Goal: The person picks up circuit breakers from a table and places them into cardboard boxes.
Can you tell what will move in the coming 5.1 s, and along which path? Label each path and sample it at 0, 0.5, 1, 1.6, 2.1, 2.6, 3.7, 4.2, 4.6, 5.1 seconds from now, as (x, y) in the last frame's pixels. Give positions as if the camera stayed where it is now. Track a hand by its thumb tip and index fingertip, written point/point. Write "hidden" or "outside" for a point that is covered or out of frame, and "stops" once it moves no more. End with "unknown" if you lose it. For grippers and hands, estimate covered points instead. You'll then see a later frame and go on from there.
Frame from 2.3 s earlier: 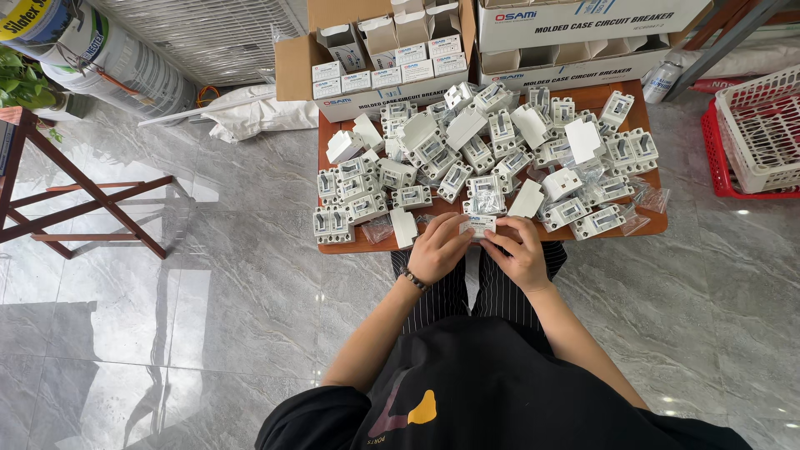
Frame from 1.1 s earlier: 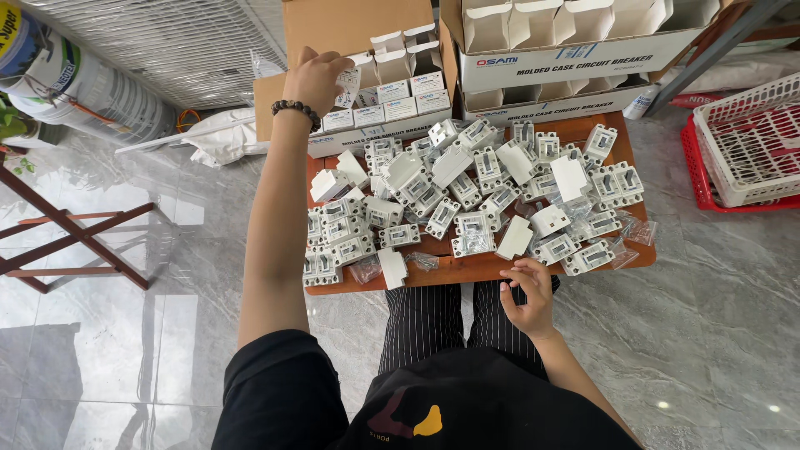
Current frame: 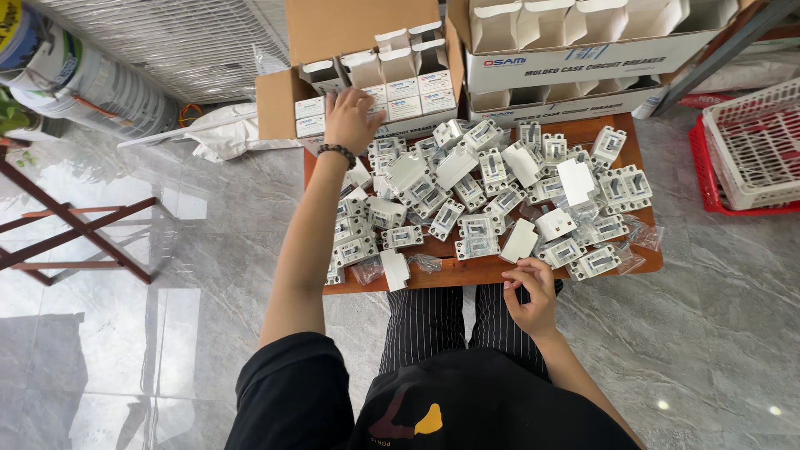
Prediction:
small white breaker box: (364, 70) (359, 66) (342, 73) (466, 285) (460, 276) (462, 298) stops
white circuit breaker: (402, 236) (402, 236) (402, 236) (402, 236) (402, 236) (404, 233) (459, 266) (489, 273) (486, 278) (476, 284)
left hand: (385, 110)/(372, 101) (348, 80)/(359, 82) (328, 100)/(316, 72) (456, 309)/(449, 276) (418, 275)/(423, 267) (401, 233)/(401, 230) (462, 273)/(467, 271) (465, 290)/(444, 254) (460, 291)/(428, 252) (489, 285)/(456, 242)
right hand: (508, 278)/(503, 272) (507, 281)/(503, 276) (509, 282)/(504, 278) (475, 284)/(491, 271) (469, 284)/(492, 262) (468, 298)/(497, 268) (455, 285)/(467, 240) (486, 290)/(501, 244) (484, 296)/(501, 248) (476, 287)/(488, 260)

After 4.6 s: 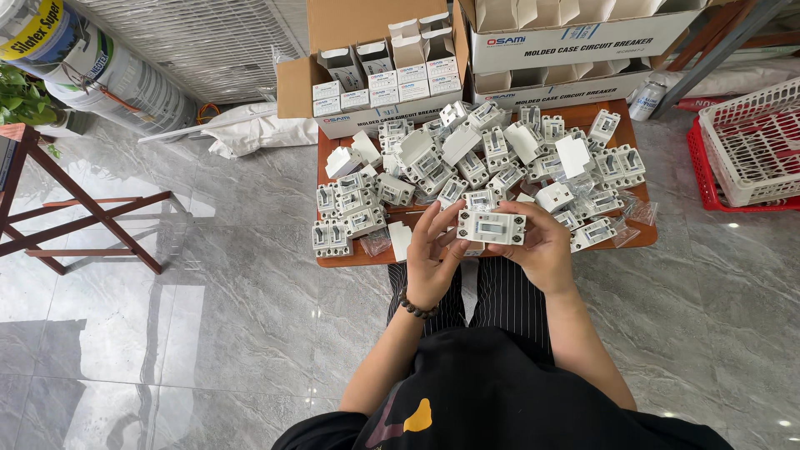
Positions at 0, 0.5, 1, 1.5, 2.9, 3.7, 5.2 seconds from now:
white circuit breaker: (491, 228) (482, 232) (477, 231) (472, 237) (480, 222) (477, 212) (475, 210)
left hand: (467, 241)/(438, 202) (494, 229)/(464, 186) (464, 232)/(436, 184) (468, 235)/(464, 223) (464, 237)/(453, 201) (460, 226)/(455, 190) (476, 227)/(451, 193)
right hand: (489, 248)/(505, 204) (481, 241)/(493, 215) (477, 246)/(485, 215) (473, 253)/(480, 219) (483, 240)/(498, 190) (475, 230)/(499, 186) (477, 233)/(488, 186)

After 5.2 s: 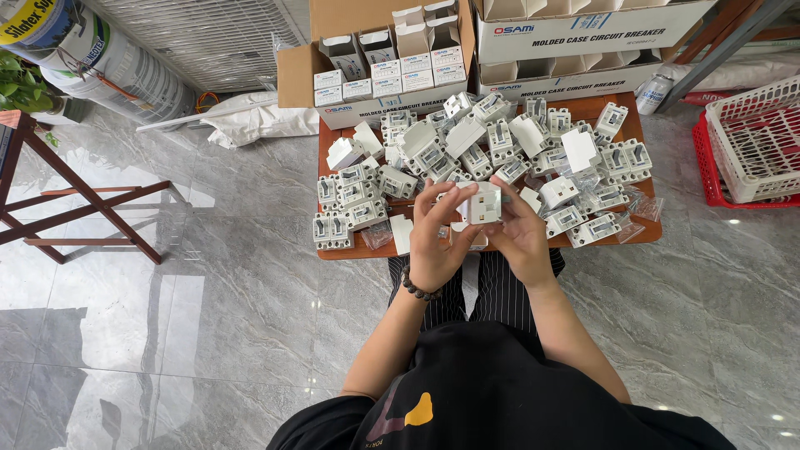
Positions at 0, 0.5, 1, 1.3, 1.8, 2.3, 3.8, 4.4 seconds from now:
small white breaker box: (475, 240) (475, 240) (475, 240) (475, 240) hidden hidden (458, 283) (455, 282)
white circuit breaker: (481, 204) (485, 211) (482, 208) (478, 211) (488, 215) (493, 215) (433, 207) (432, 214)
left hand: (481, 221)/(457, 186) (485, 223)/(465, 181) (467, 223)/(455, 190) (472, 227)/(456, 194) (486, 241)/(483, 229) (486, 264)/(472, 240) (415, 217)/(405, 206) (412, 225)/(402, 214)
right hand: (482, 227)/(494, 180) (513, 206)/(488, 195) (513, 199)/(480, 191) (506, 197)/(485, 202) (505, 205)/(487, 202) (523, 210)/(518, 188) (455, 309)/(452, 286) (473, 274)/(466, 266)

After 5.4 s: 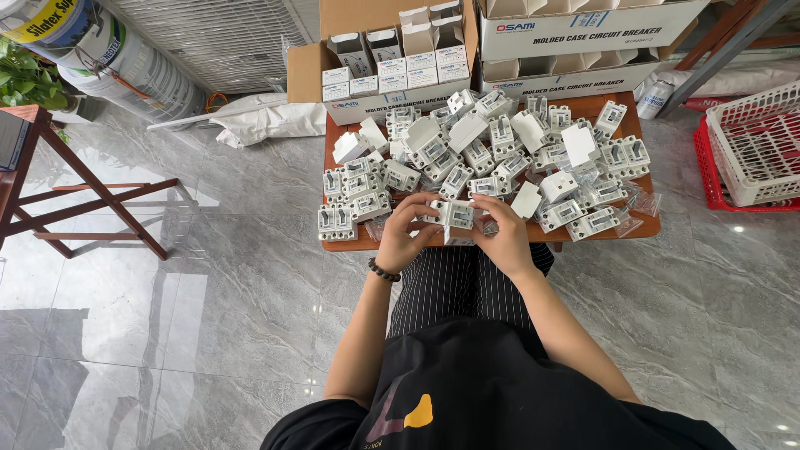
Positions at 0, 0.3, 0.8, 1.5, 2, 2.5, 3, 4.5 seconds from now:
small white breaker box: (460, 233) (460, 230) (462, 222) stops
small clear bag of screws: hidden hidden hidden hidden hidden (434, 221) hidden (452, 198)
left hand: (440, 225)/(438, 215) (441, 227)/(442, 218) (447, 231)/(450, 220) (450, 226)/(464, 220) (462, 233)/(461, 222) (424, 213)/(428, 216) (426, 194)/(427, 198) (459, 198)/(447, 187)
right hand: (474, 222)/(470, 205) (486, 225)/(480, 219) (491, 223)/(476, 214) (495, 221)/(474, 210) (492, 217)/(472, 208) (494, 217)/(476, 209) (488, 226)/(493, 209) (461, 205)/(462, 205)

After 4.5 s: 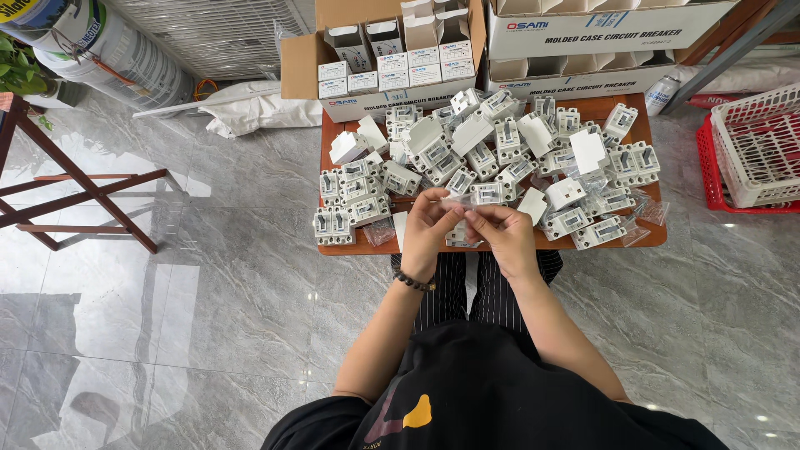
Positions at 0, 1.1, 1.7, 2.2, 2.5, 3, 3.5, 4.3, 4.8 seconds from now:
small clear bag of screws: (456, 204) (483, 222) (474, 221) (471, 219) hidden hidden hidden hidden hidden
left hand: (464, 206)/(452, 193) (489, 240)/(491, 236) (471, 215)/(472, 210) (463, 221)/(462, 213) (470, 232)/(466, 231) (478, 218)/(473, 219) (486, 234)/(469, 233) (448, 227)/(439, 186) (456, 236)/(467, 233)
right hand: (466, 212)/(467, 212) (505, 203)/(482, 196) (481, 219)/(474, 208) (472, 230)/(485, 217) (473, 242)/(482, 230) (479, 239)/(489, 224) (479, 236)/(489, 220) (476, 230)/(487, 214) (478, 239)/(475, 224)

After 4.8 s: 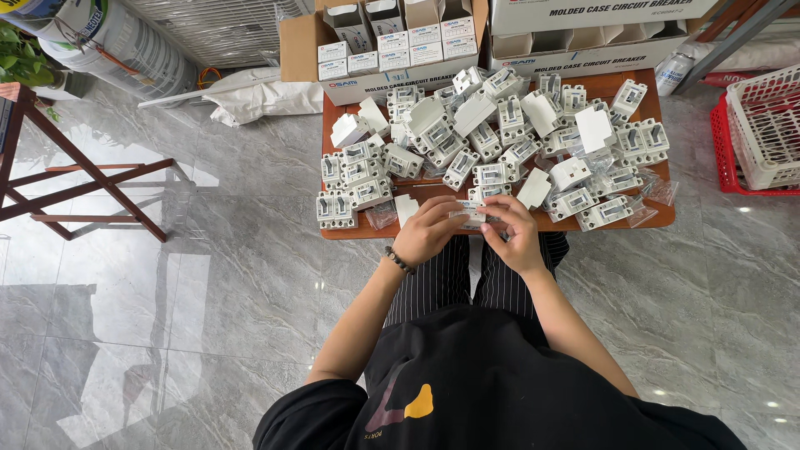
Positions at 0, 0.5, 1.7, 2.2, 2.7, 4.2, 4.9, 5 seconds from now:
small white breaker box: (471, 215) (469, 215) (468, 213) (408, 119) (364, 37) stops
small white breaker box: (421, 14) (421, 14) (421, 14) (421, 14) (421, 14) (444, 198) (442, 208) (442, 207)
left hand: (457, 220)/(468, 217) (460, 219)/(466, 215) (461, 220)/(463, 216) (389, 133)/(386, 111) (344, 45)/(367, 18) (422, 194)/(436, 177) (451, 218)/(449, 202) (453, 223)/(450, 206)
right hand: (479, 223)/(477, 208) (478, 220)/(476, 211) (477, 223)/(475, 219) (499, 242)/(499, 229) (513, 231)/(509, 225) (506, 240)/(501, 234) (499, 237)/(514, 225) (503, 232)/(515, 224)

